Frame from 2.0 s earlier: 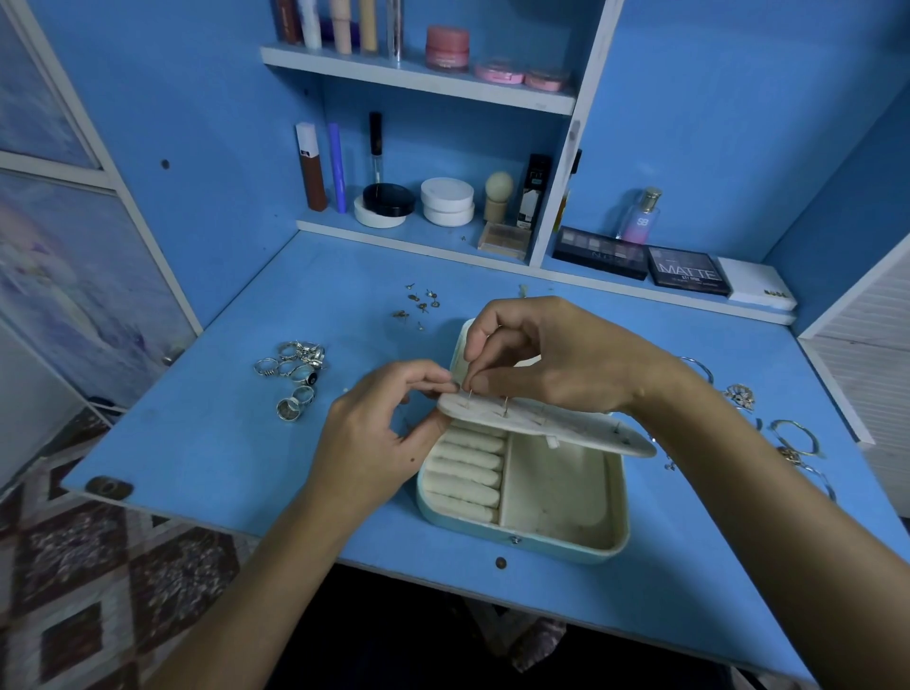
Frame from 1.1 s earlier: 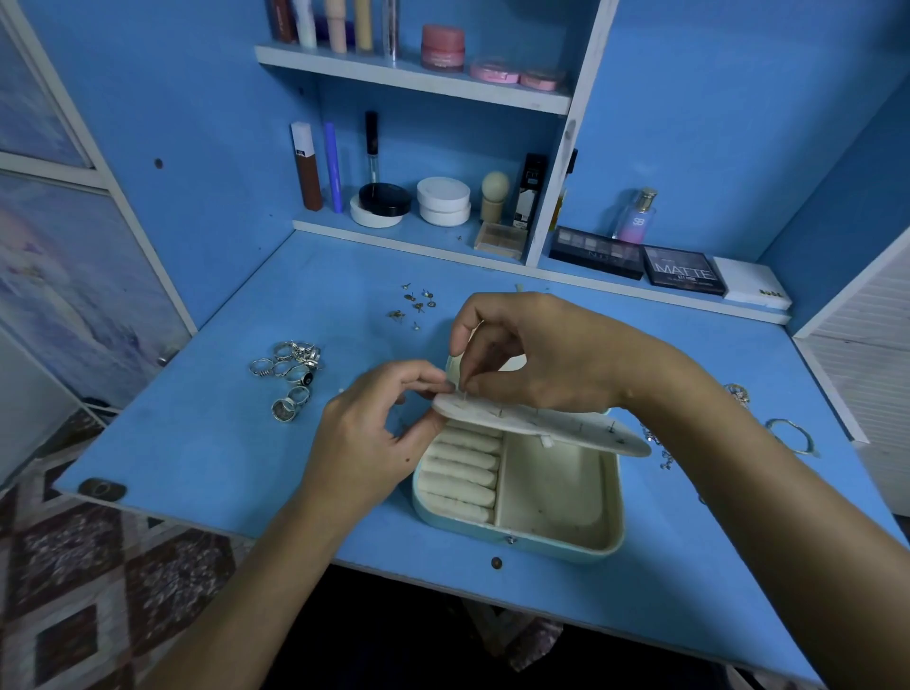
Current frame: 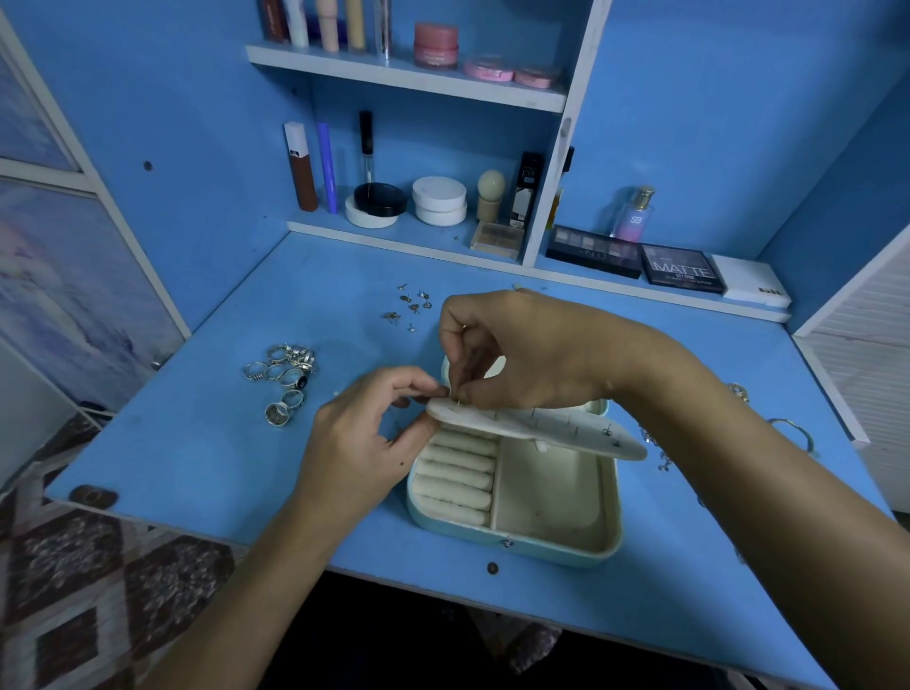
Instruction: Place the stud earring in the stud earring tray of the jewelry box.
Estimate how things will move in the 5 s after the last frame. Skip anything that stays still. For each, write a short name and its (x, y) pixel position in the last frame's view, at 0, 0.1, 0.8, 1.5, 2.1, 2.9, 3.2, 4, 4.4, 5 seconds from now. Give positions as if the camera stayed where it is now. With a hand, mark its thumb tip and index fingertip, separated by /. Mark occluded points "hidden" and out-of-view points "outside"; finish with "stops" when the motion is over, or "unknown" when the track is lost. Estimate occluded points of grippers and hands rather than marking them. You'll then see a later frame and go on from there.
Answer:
cream perforated earring tray: (536, 427) (536, 428) (536, 425) (537, 354) (529, 358) stops
small gold stud earring: (424, 294) (424, 294) (424, 294) hidden hidden hidden hidden hidden hidden (453, 339)
left hand: (438, 404)/(431, 377) (438, 405)/(431, 377) (440, 409)/(433, 377) (475, 334)/(460, 317) (472, 332)/(471, 320) (424, 291)/(425, 291) (428, 295)/(425, 296) (440, 301)/(439, 300) (436, 331)/(447, 312) (451, 346)/(461, 326)
right hand: (462, 394)/(456, 366) (464, 394)/(458, 366) (469, 385)/(460, 358) (631, 308)/(610, 304) (609, 342)/(600, 323) stops

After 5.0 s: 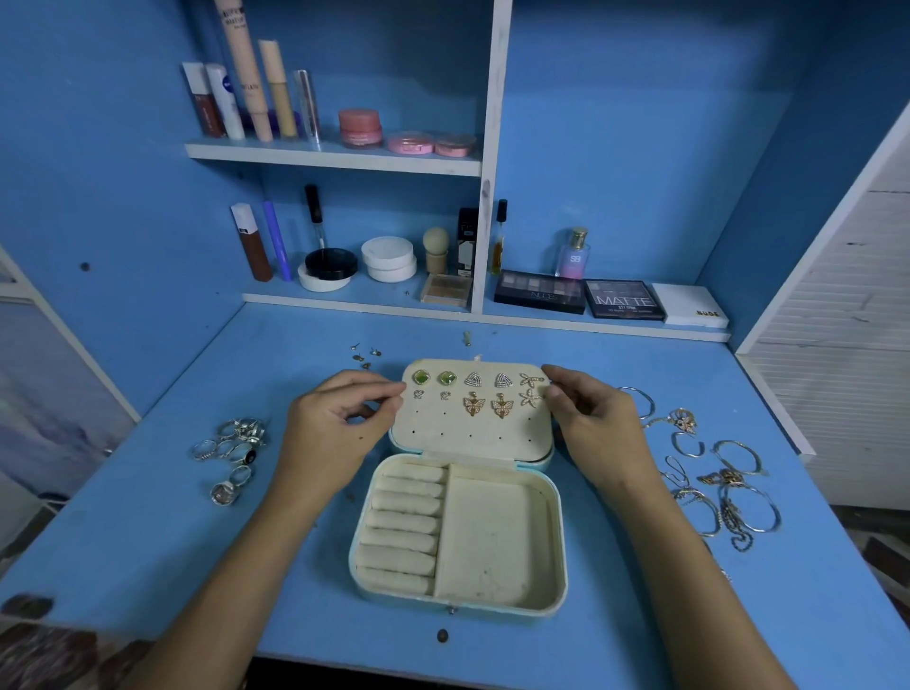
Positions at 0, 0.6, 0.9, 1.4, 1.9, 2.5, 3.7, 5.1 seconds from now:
small gold stud earring: (397, 397) (410, 408) (413, 410) (414, 412) hidden hidden hidden hidden
left hand: (396, 404)/(402, 384) (412, 419)/(415, 386) (413, 420)/(418, 388) (405, 400)/(403, 365) (414, 395)/(420, 364) (413, 402)/(419, 370) stops
right hand: (551, 386)/(543, 366) (549, 387)/(543, 366) (551, 387)/(543, 366) (550, 385)/(542, 366) (552, 387)/(542, 367) (552, 376)/(540, 371) (488, 330)/(477, 332) (492, 326)/(496, 336)

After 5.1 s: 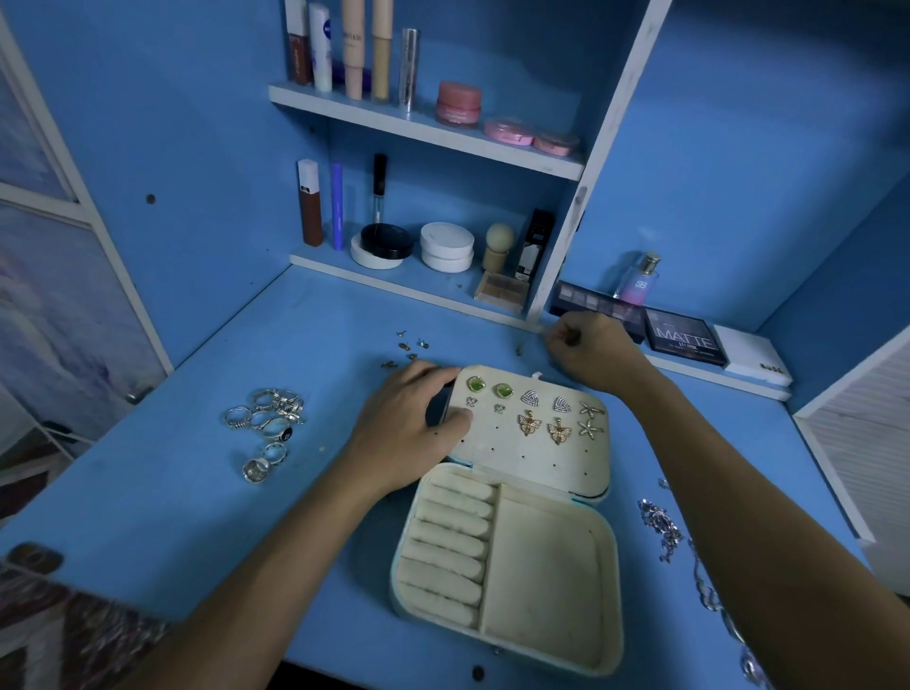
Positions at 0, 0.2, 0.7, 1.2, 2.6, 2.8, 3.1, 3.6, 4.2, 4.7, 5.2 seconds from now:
cream perforated earring tray: (529, 430) (529, 429) (539, 422) (542, 480) (537, 509) (538, 509) (538, 510) (539, 511) (538, 509) (539, 508) (539, 496)
left hand: (466, 409)/(470, 373) (467, 410)/(471, 371) (469, 410)/(469, 364) (452, 460)/(455, 423) (441, 481)/(447, 433) (445, 480)/(447, 434) (445, 478)/(447, 433) (448, 478)/(447, 433) (440, 474)/(444, 435) (444, 475)/(444, 436) (436, 465)/(441, 439)
right hand: (550, 339)/(553, 352) (570, 341)/(574, 354) (609, 370)/(612, 374) (578, 391)/(571, 390) (473, 456)/(463, 433) (467, 456)/(461, 433) (466, 457)/(459, 435) (469, 460)/(455, 443) (467, 458)/(453, 430) (463, 460)/(457, 435) (489, 414)/(480, 397)

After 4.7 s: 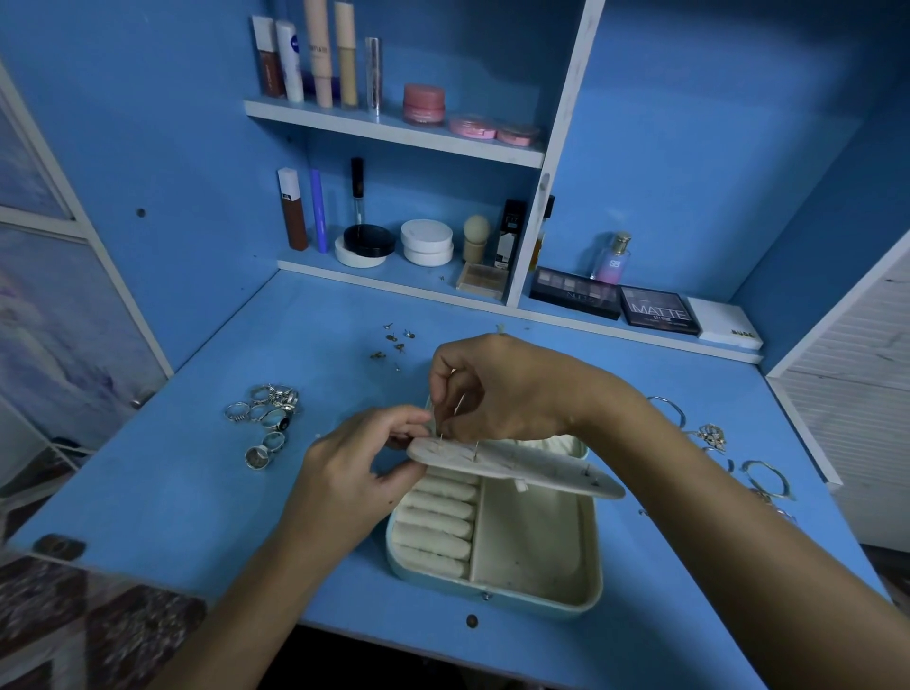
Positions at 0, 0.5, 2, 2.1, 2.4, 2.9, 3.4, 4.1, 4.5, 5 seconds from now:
cream perforated earring tray: (516, 467) (517, 457) (511, 399) stops
small gold stud earring: (375, 356) (375, 356) (375, 356) (375, 356) hidden hidden hidden (400, 339) (418, 339) (461, 362)
left hand: (429, 445)/(426, 408) (421, 436)/(424, 412) (444, 394)/(447, 376) (443, 393)/(444, 381) (408, 374)/(414, 373) (372, 355)/(389, 340) (378, 350)/(390, 351) (392, 340)/(398, 343) (412, 340)/(427, 326) (456, 368)/(475, 351)
right hand: (446, 431)/(439, 407) (467, 387)/(458, 372) (588, 389)/(580, 373) stops

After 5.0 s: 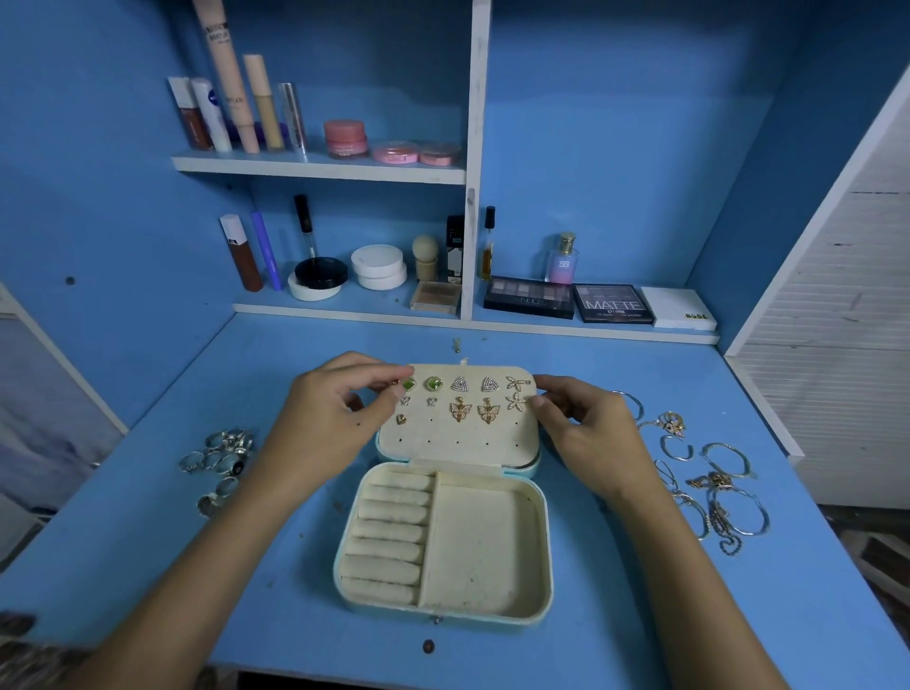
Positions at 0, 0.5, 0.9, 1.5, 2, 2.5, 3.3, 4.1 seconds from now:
small gold stud earring: (400, 384) (421, 413) (426, 420) stops
left hand: (398, 390)/(413, 372) (418, 422)/(427, 404) (422, 430)/(428, 418) (413, 395)/(416, 372) (426, 411)/(417, 373) stops
right hand: (535, 395)/(525, 381) (536, 395)/(524, 379) (536, 396)/(524, 381) (536, 396)/(527, 380) (536, 395)/(524, 381) (546, 376)/(528, 382) (478, 331)/(465, 332) (474, 335)/(464, 339)

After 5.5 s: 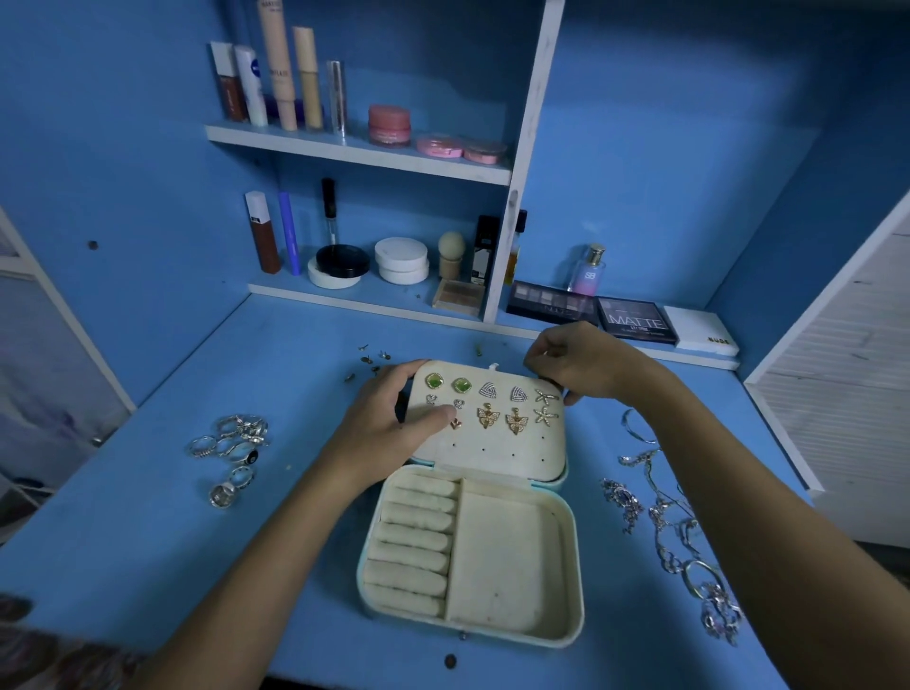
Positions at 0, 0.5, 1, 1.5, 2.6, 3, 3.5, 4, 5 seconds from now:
cream perforated earring tray: (486, 420) (490, 413) (492, 458) (486, 503) stops
left hand: (452, 410)/(439, 365) (460, 422)/(438, 358) (455, 463)/(428, 401) (424, 494)/(422, 430) stops
right hand: (532, 361)/(528, 370) (563, 338)/(557, 347) (569, 366)/(571, 372) (535, 388)/(529, 386) (463, 462)/(455, 450) (458, 468)/(450, 454) (455, 472)/(446, 461) (453, 469)/(436, 455) (454, 472)/(439, 459)

